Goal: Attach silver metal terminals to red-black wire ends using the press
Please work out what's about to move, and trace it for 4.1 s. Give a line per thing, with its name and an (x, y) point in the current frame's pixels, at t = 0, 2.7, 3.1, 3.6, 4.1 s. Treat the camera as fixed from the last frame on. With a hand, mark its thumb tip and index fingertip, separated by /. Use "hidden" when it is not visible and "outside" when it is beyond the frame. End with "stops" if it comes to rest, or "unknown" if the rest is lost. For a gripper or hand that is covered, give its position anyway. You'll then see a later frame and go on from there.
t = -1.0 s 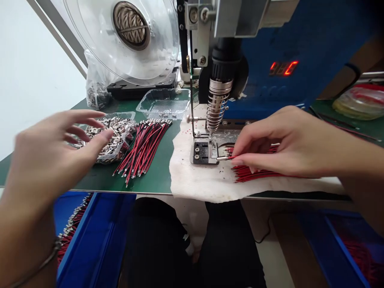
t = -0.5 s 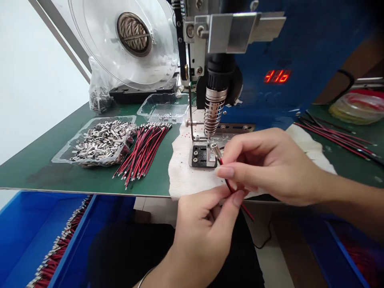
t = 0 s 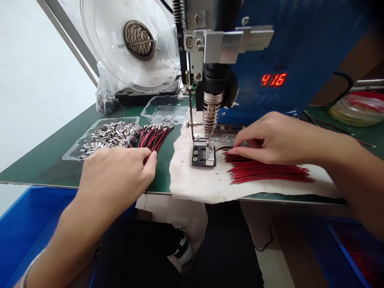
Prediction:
red-black wire: hidden (235, 140) (233, 142) (229, 144) (229, 143)

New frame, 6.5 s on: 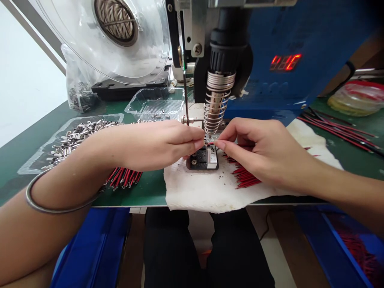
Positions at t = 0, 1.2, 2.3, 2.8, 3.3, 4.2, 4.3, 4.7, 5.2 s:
left hand: (202, 144)/(197, 157) (200, 145)/(196, 158) (200, 147)/(191, 160) (205, 149)/(192, 162) (206, 149)/(177, 162) (201, 155)/(166, 159) (199, 155)/(165, 159) (198, 155)/(166, 159) (190, 154)/(166, 157)
right hand: (215, 143)/(222, 152) (216, 143)/(221, 150) (221, 144)/(218, 153) stops

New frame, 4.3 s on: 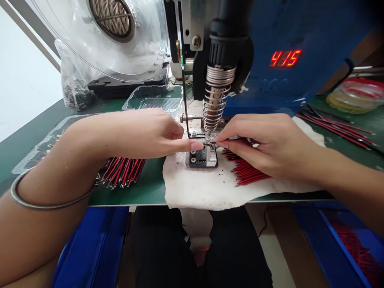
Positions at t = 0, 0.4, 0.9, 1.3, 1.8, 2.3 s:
red-black wire: (236, 139) (238, 140) (237, 140) (237, 140) (237, 140) (247, 147)
small silver metal terminal: (204, 144) (204, 144) (204, 144) (204, 144) (204, 143) (215, 133)
left hand: (198, 154)/(165, 158) (198, 153)/(165, 157) (190, 153)/(166, 156) (188, 153)/(164, 157) (191, 155)/(163, 158) (175, 158)/(153, 173)
right hand: (223, 141)/(216, 149) (223, 141)/(216, 149) (223, 141)/(218, 148) (223, 142)/(217, 150) (223, 141)/(219, 149) (227, 139)/(241, 152)

